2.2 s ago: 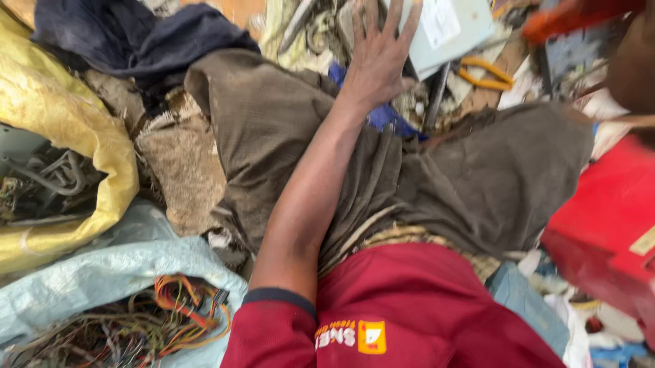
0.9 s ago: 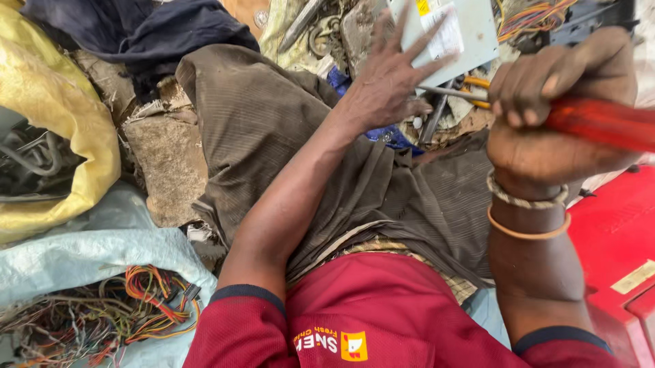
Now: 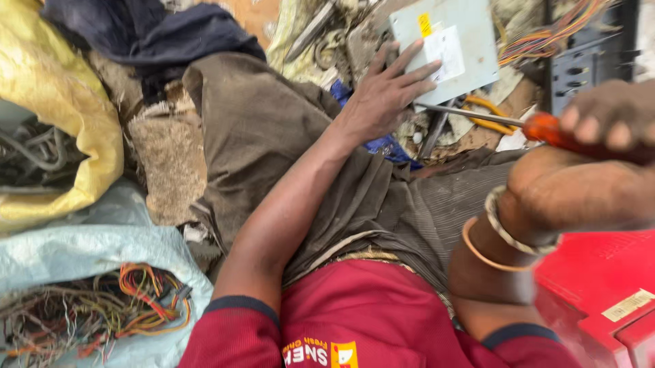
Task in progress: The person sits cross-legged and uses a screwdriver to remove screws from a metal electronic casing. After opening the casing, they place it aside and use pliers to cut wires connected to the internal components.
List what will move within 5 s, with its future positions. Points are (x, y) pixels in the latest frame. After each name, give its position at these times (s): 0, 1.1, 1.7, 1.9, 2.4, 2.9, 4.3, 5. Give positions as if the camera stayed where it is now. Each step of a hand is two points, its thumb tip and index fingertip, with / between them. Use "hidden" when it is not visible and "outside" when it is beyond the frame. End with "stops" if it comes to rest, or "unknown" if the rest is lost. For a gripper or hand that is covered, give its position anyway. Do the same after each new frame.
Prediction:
red-handled screwdriver: (539, 127) (543, 110) (543, 121) (549, 131) (577, 187) (393, 210) (353, 191) (353, 191)
grey power supply unit with wires: (446, 46) (446, 48) (449, 53) (448, 48) (443, 54) (443, 54) (413, 60) (412, 58)
metal-handled hammer: (434, 133) (434, 133) (434, 133) (434, 133) (434, 133) (434, 133) (465, 157) (637, 111)
left hand: (412, 116)/(436, 85) (409, 113)/(422, 101) (421, 108)/(427, 99) (419, 104)/(422, 96) (382, 72)/(388, 71) outside (409, 24)/outside (405, 27)/outside
right hand: outside/(618, 144) (632, 136)/(595, 144) (562, 154)/(567, 134) (568, 171)/(567, 156) (592, 219)/(585, 217) (391, 226)/(375, 212) (454, 168)/(446, 166) (544, 163)/(562, 141)

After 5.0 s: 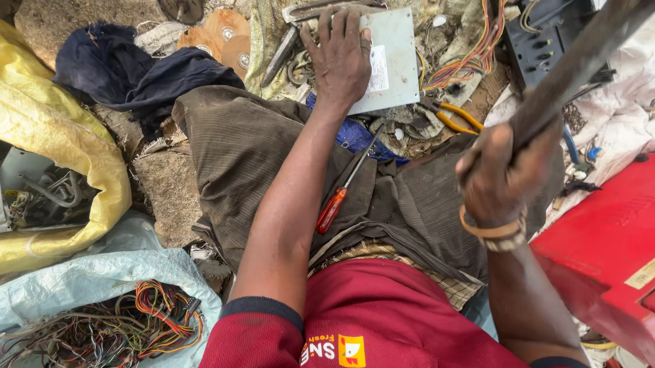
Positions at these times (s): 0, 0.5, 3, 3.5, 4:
red-handled screwdriver: (341, 192) (341, 192) outside outside outside
metal-handled hammer: (573, 66) (480, 39) outside stops
left hand: (366, 36)/(353, 12) (365, 35)/(354, 10) (415, 50)/(396, 8) (420, 55)/(403, 12) (417, 52)/(402, 8)
right hand: (499, 130)/(516, 108) (447, 96)/(477, 67) outside outside outside

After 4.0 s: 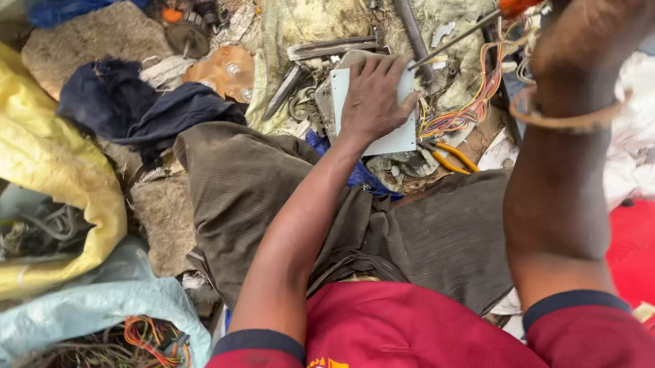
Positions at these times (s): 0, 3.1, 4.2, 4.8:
red-handled screwdriver: (499, 13) hidden (483, 52) (465, 46)

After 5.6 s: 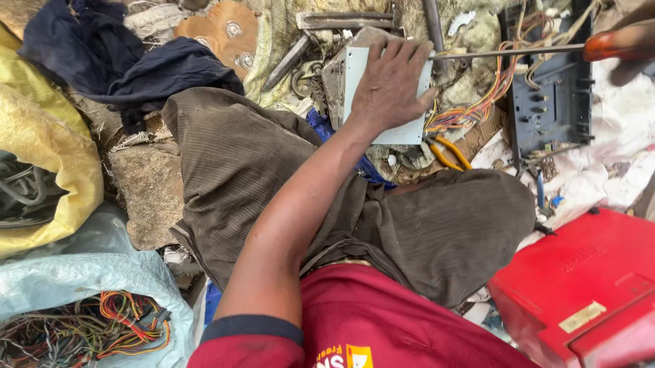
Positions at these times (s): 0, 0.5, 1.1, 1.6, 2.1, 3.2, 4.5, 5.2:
red-handled screwdriver: (583, 48) (577, 59) (565, 77) (571, 92) (538, 84) (536, 86) (541, 38) (505, 48)
left hand: (434, 92)/(426, 42) (434, 103)/(429, 54) (433, 105)/(431, 53) (433, 108)/(432, 53) (432, 111)/(430, 60) (434, 109)/(432, 57) (430, 106)/(433, 53) (432, 96)/(438, 49)
right hand: (561, 72)/(566, 57) (575, 99)/(584, 81) (571, 104)/(584, 82) (578, 116)/(597, 91) (578, 115)/(590, 88) (570, 114)/(584, 96) (551, 82)/(564, 73) (537, 85)/(552, 79)

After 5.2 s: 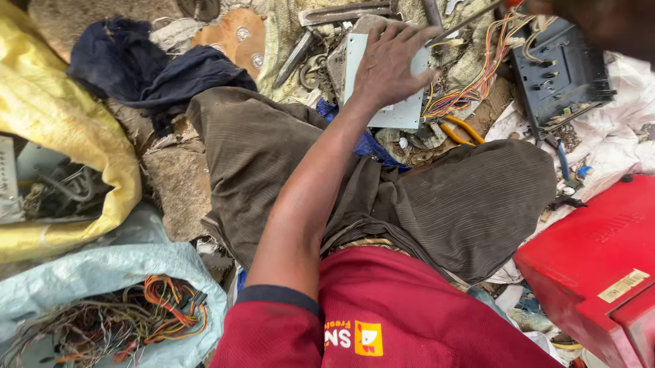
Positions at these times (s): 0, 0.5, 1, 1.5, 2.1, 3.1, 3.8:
red-handled screwdriver: (496, 7) (490, 5) (476, 3) (616, 61) (536, 117) (500, 132) (500, 132)
grey power supply unit with wires: (386, 82) (379, 80) (376, 81) (374, 79) (371, 70) stops
left hand: (435, 74)/(437, 27) (446, 41)/(443, 33) (426, 65)/(428, 26) (420, 40)/(418, 39) (293, 20)/(298, 23) (431, 148)/(412, 138) (414, 177)/(423, 164)
right hand: (541, 49)/(555, 40) outside (450, 14)/(460, 9) (531, 56)/(540, 56) (497, 105)/(500, 105) (587, 278)/(581, 276) (575, 299)/(563, 295)

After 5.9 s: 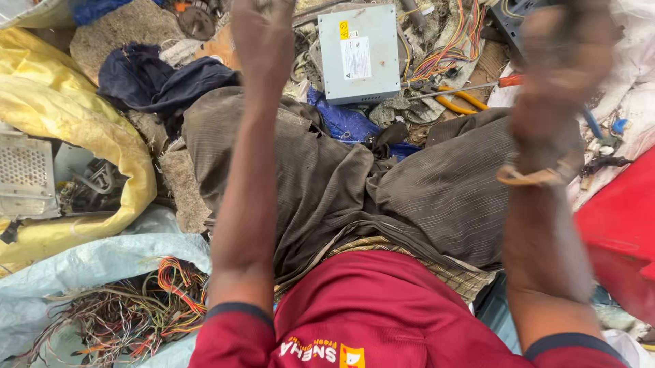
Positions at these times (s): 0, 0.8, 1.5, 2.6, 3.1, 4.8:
grey power supply unit with wires: (359, 54) (363, 48) (367, 49) (330, 40) stops
grey U-shaped metal cover: hidden hidden (362, 80) (425, 110) (398, 142) (9, 202)
right hand: (531, 46)/(538, 19) (411, 81)/(436, 58) (333, 113)/(349, 49) (466, 153)/(514, 83) (474, 155)/(438, 130) (332, 149)/(326, 140)

